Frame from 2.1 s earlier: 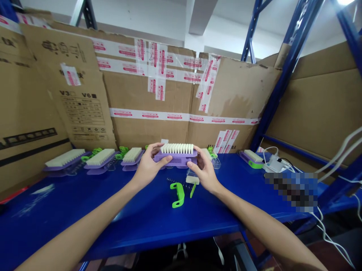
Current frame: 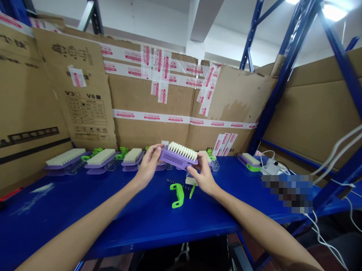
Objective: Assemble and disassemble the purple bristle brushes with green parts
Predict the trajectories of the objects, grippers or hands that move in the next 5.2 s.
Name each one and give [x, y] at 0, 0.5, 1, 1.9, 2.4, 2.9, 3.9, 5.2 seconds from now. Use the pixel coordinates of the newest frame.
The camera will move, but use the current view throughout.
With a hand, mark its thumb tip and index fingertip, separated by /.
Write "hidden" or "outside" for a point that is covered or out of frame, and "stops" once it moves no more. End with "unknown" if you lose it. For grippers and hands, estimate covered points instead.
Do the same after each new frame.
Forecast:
purple brush with white bristles: [179, 157] [176, 157] [173, 159] [174, 162] [175, 161] [178, 160] [176, 161] [184, 163]
left hand: [160, 147]/[164, 147] [171, 155]/[165, 144] [167, 150]/[162, 143] [164, 151]/[164, 151] [166, 151]/[166, 153] [168, 153]/[169, 155] [164, 148]/[163, 147] [177, 166]/[172, 145]
right hand: [187, 166]/[193, 158] [182, 172]/[193, 157] [178, 179]/[187, 151] [178, 186]/[181, 158] [178, 180]/[182, 155] [181, 176]/[184, 153] [179, 180]/[186, 152] [186, 174]/[188, 156]

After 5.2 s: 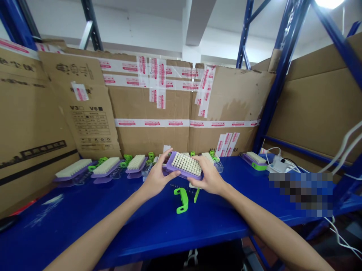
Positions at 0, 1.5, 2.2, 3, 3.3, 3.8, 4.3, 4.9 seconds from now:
purple brush with white bristles: [185, 166] [226, 159] stops
left hand: [179, 170]/[173, 150] [178, 172]/[180, 164] [179, 175]/[181, 176] [176, 182]/[178, 183] [177, 182]/[176, 185] [174, 181]/[175, 185] [175, 181]/[175, 185] [174, 181]/[170, 185]
right hand: [188, 178]/[189, 159] [223, 161]/[232, 154] [222, 160]/[231, 154] [195, 165]/[194, 154] [187, 177]/[186, 173] [175, 211]/[174, 192] [192, 172]/[196, 174] [176, 210]/[177, 195]

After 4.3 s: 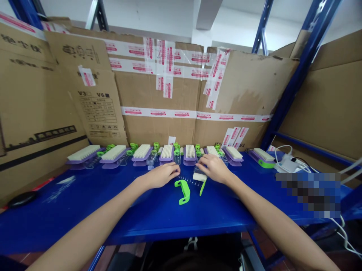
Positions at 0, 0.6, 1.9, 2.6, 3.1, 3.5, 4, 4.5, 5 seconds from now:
green U-shaped handle: [185, 191] [185, 191] [186, 167] [185, 168] [184, 172] [185, 168] [193, 155] [212, 140] [228, 138]
left hand: [179, 172]/[178, 176] [178, 172]/[174, 175] [180, 161]/[178, 165] [179, 160]/[179, 161] [181, 160]/[178, 166] [181, 159]/[181, 162] [182, 161]/[182, 157] [181, 172]/[180, 174] [180, 173]/[179, 175]
right hand: [196, 165]/[200, 167] [179, 200]/[181, 185] [188, 173]/[192, 171] [191, 170]/[190, 168] [188, 174]/[191, 171] [189, 174]/[193, 169] [197, 161]/[198, 156] [216, 145]/[216, 144] [231, 140]/[231, 141]

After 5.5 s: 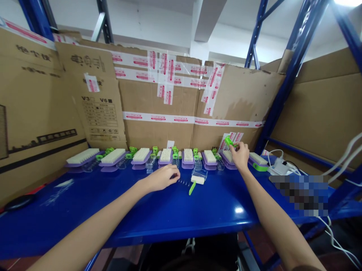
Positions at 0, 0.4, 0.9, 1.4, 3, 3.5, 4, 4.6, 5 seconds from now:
green U-shaped handle: [231, 143] [236, 147] [237, 151] hidden hidden hidden hidden hidden hidden
flat green plate with spring: [192, 188] [189, 191] [188, 192] [188, 193] [188, 193] [188, 194] [189, 194] [181, 198] [185, 187]
left hand: [180, 177]/[178, 180] [180, 177]/[180, 180] [179, 177]/[179, 180] [180, 177]/[180, 180] [180, 177]/[181, 178] [180, 177]/[180, 177] [180, 178]/[177, 176] [183, 175]/[186, 167] [184, 170]/[187, 160]
right hand: [231, 145]/[233, 146] [236, 149]/[240, 148] [238, 153]/[240, 151] [236, 155]/[236, 156] [234, 153]/[237, 152] [233, 154]/[236, 153] unknown

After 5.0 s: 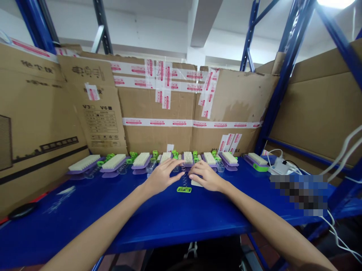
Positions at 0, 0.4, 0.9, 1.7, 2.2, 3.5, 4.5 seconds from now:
clear plastic cover: hidden hidden hidden [199, 175] [189, 172] [205, 159] [242, 148]
flat green plate with spring: [184, 190] [182, 201] [184, 203] stops
left hand: [183, 173]/[186, 163] [183, 178]/[183, 172] [183, 183]/[182, 180] [183, 183]/[182, 180] [185, 179]/[184, 174] [186, 179]/[189, 176] [188, 185]/[193, 184]
right hand: [189, 177]/[187, 177] [189, 178]/[187, 180] [195, 173]/[190, 172] [196, 176]/[194, 176] [191, 174]/[187, 175] [203, 162]/[201, 156] [240, 150]/[246, 148]

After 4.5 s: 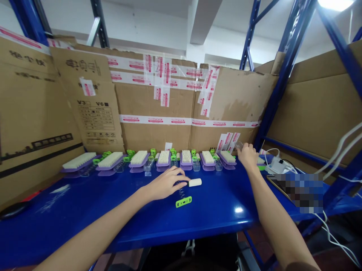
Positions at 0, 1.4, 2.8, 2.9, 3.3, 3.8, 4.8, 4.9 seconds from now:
flat green plate with spring: [183, 202] [183, 202] [184, 196] [186, 194] [187, 194] [184, 168] [189, 164] [191, 162]
left hand: [187, 183]/[191, 182] [186, 184]/[190, 183] [182, 180]/[176, 184] [182, 180]/[174, 185] [181, 193]/[180, 188] [180, 172]/[177, 176] [182, 168]/[180, 172] [181, 167]/[179, 171]
right hand: [238, 149]/[244, 147] [233, 163]/[237, 160] [191, 176]/[195, 179] [190, 176]/[195, 179] [188, 178]/[192, 179] [189, 173]/[189, 174] [188, 169]/[189, 164] [190, 167]/[190, 162]

